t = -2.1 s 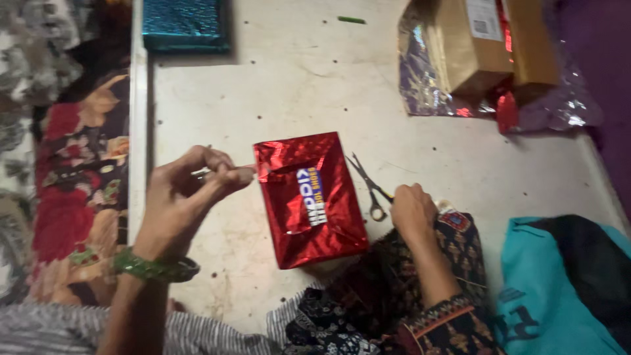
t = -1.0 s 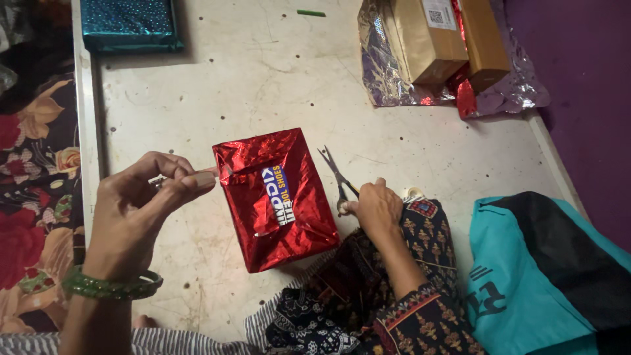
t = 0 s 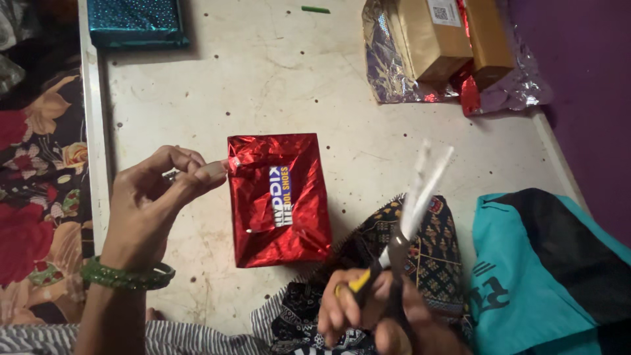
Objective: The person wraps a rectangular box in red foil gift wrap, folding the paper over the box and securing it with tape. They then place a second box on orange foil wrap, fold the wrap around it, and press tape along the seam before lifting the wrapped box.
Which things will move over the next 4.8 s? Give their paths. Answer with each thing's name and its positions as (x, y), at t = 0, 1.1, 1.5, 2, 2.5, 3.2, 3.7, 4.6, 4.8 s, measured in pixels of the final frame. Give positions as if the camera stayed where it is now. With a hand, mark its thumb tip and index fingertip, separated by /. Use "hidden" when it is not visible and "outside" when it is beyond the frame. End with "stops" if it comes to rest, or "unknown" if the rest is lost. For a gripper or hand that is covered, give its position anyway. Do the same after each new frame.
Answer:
black and yellow scissors: (396, 247) (260, 250) (256, 250) (253, 250) (249, 249) (246, 252) (357, 236) (355, 190) (352, 188)
clear tape roll: (214, 172) (217, 170) (216, 169) (216, 170) (219, 169) (211, 169) (197, 166) (217, 176) (211, 175)
left hand: (198, 171)/(197, 176) (203, 166)/(202, 168) (201, 167)/(201, 168) (203, 167)/(200, 170) (207, 165)/(204, 168) (192, 162)/(196, 169) (177, 168)/(188, 172) (202, 178)/(206, 180) (192, 177)/(201, 179)
right hand: (395, 320)/(350, 312) (264, 283)/(263, 326) (254, 286)/(268, 331) (252, 287)/(264, 335) (242, 277)/(259, 318) (238, 286)/(257, 326) (328, 278)/(308, 299) (358, 201)/(376, 199) (365, 201)/(368, 200)

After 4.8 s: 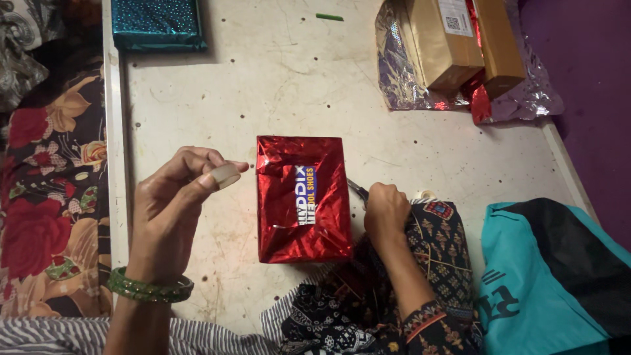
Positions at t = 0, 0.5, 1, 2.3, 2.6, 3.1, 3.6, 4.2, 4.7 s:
clear tape roll: (226, 176) (230, 176) (238, 185) (246, 203) (247, 205) (239, 192) (246, 209) (236, 226) (239, 221)
left hand: (208, 177)/(217, 179) (216, 179)/(223, 181) (221, 194)/(227, 195) (240, 220)/(238, 209) (240, 218)/(230, 207) (249, 200)/(236, 180) (264, 221)/(251, 202) (263, 235)/(241, 220) (267, 231)/(247, 211)
right hand: (372, 207)/(375, 205) (368, 149)/(371, 138) (318, 181)/(315, 168) (273, 194)/(268, 197) (273, 199)/(271, 204) (287, 212)/(281, 216) (300, 259)/(292, 238) (296, 260)/(284, 244) (296, 260)/(283, 247)

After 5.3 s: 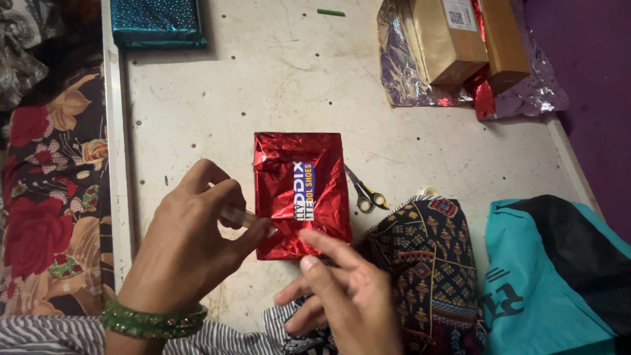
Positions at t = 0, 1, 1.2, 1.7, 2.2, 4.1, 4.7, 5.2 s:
black and yellow scissors: (363, 191) (363, 191) (363, 191) (363, 191) (361, 190) (247, 296) (247, 285) (246, 285)
clear tape roll: (237, 217) (231, 212) (228, 213) (223, 208) (221, 208) (215, 209) stops
left hand: (272, 225)/(243, 210) (252, 208)/(237, 205) (251, 213)/(230, 209) (245, 208)/(224, 204) (244, 209)/(219, 208) stops
right hand: (306, 262)/(305, 232) (274, 271)/(273, 233) (277, 270)/(268, 233) (280, 269)/(270, 232) (368, 204)/(379, 202) (236, 340)/outside (237, 329)/outside (231, 326)/outside

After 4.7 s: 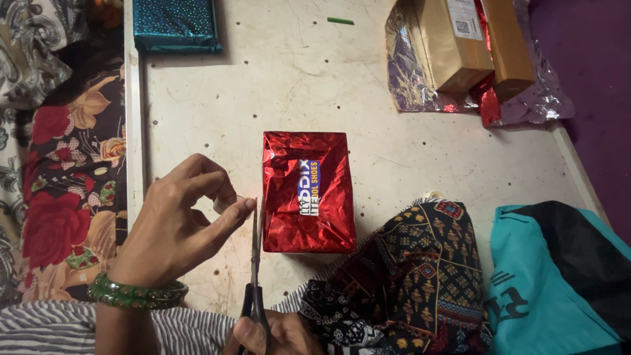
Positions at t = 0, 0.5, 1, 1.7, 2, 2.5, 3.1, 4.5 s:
red foil-wrapped box: (309, 191) (309, 191) (309, 191) (309, 191) (309, 191) (309, 191) (329, 192) (330, 199)
clear tape roll: (227, 205) (226, 205) (225, 205) (179, 191) (199, 198) hidden hidden hidden
left hand: (252, 205)/(230, 205) (251, 205)/(231, 206) (250, 205)/(229, 208) (209, 187)/(193, 190) (219, 200)/(200, 197) (239, 196)/(237, 200) (284, 210)/(269, 209) (211, 243)/(233, 160)
right hand: (243, 325)/outside (238, 322)/(240, 352) (235, 323)/(242, 353) (240, 323)/(263, 313) (289, 292)/(294, 276) (286, 263)/(294, 260) (330, 264)/(369, 241) (385, 195)/(393, 166)

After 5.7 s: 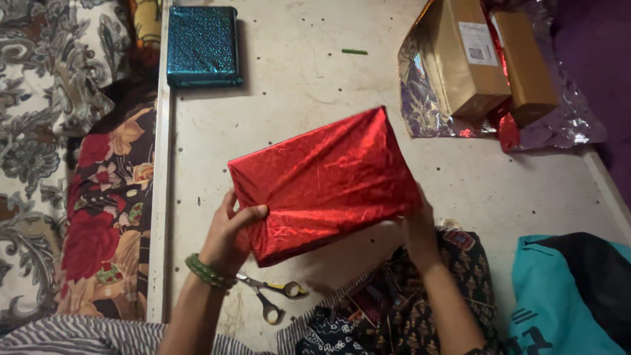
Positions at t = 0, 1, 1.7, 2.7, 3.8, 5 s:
red foil-wrapped box: (323, 185) (244, 75) (178, 17) (184, 24) stops
long tan cardboard box with QR label: (471, 61) (471, 61) (471, 61) (471, 61) (414, 79) (336, 118)
orange and silver foil sheet: (422, 101) (422, 101) (422, 101) (422, 101) (372, 124) (372, 150)
brown cardboard box with white label: (527, 67) (527, 67) (527, 67) (527, 67) (483, 85) (534, 100)
red and silver foil sheet: (562, 126) (562, 126) (562, 126) (562, 126) (515, 157) (526, 168)
left hand: (262, 210)/(256, 179) (226, 113)/(227, 123) (168, 6)/(173, 31) (385, 121)/(376, 112) (337, 162)/(329, 167) (243, 196)/(241, 204)
right hand: (408, 196)/(397, 175) (332, 246)/(346, 201) (325, 255)/(342, 209) (368, 214)/(378, 196) (479, 131)/(525, 103) (463, 138)/(483, 137)

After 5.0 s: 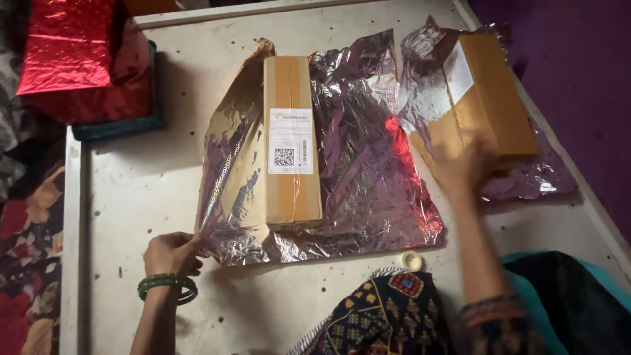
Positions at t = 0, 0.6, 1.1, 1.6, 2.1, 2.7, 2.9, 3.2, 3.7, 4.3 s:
long tan cardboard box with QR label: (291, 140) (270, 161) (283, 164) (296, 165) (296, 164) (299, 188) (299, 188) (298, 190) (302, 185) (296, 194)
orange and silver foil sheet: (335, 168) (315, 161) (303, 159) (297, 154) (297, 140) (299, 174) (300, 173) (300, 178) (296, 178) (294, 184)
left hand: (201, 236)/(201, 244) (285, 286)/(284, 295) (308, 303)/(300, 305) (245, 257)/(246, 250) (205, 215)/(210, 202) (203, 232)/(193, 232) (198, 207)/(181, 193) (184, 206)/(180, 208) (179, 211)/(172, 210) (183, 208)/(171, 220)
right hand: (428, 144)/(449, 141) (312, 223)/(322, 156) (354, 195)/(333, 147) (311, 254)/(316, 203) (406, 224)/(392, 218) (429, 207)/(430, 193) (332, 201)/(353, 157) (328, 221)/(350, 164) (314, 190)/(308, 154) (315, 202)/(312, 147)

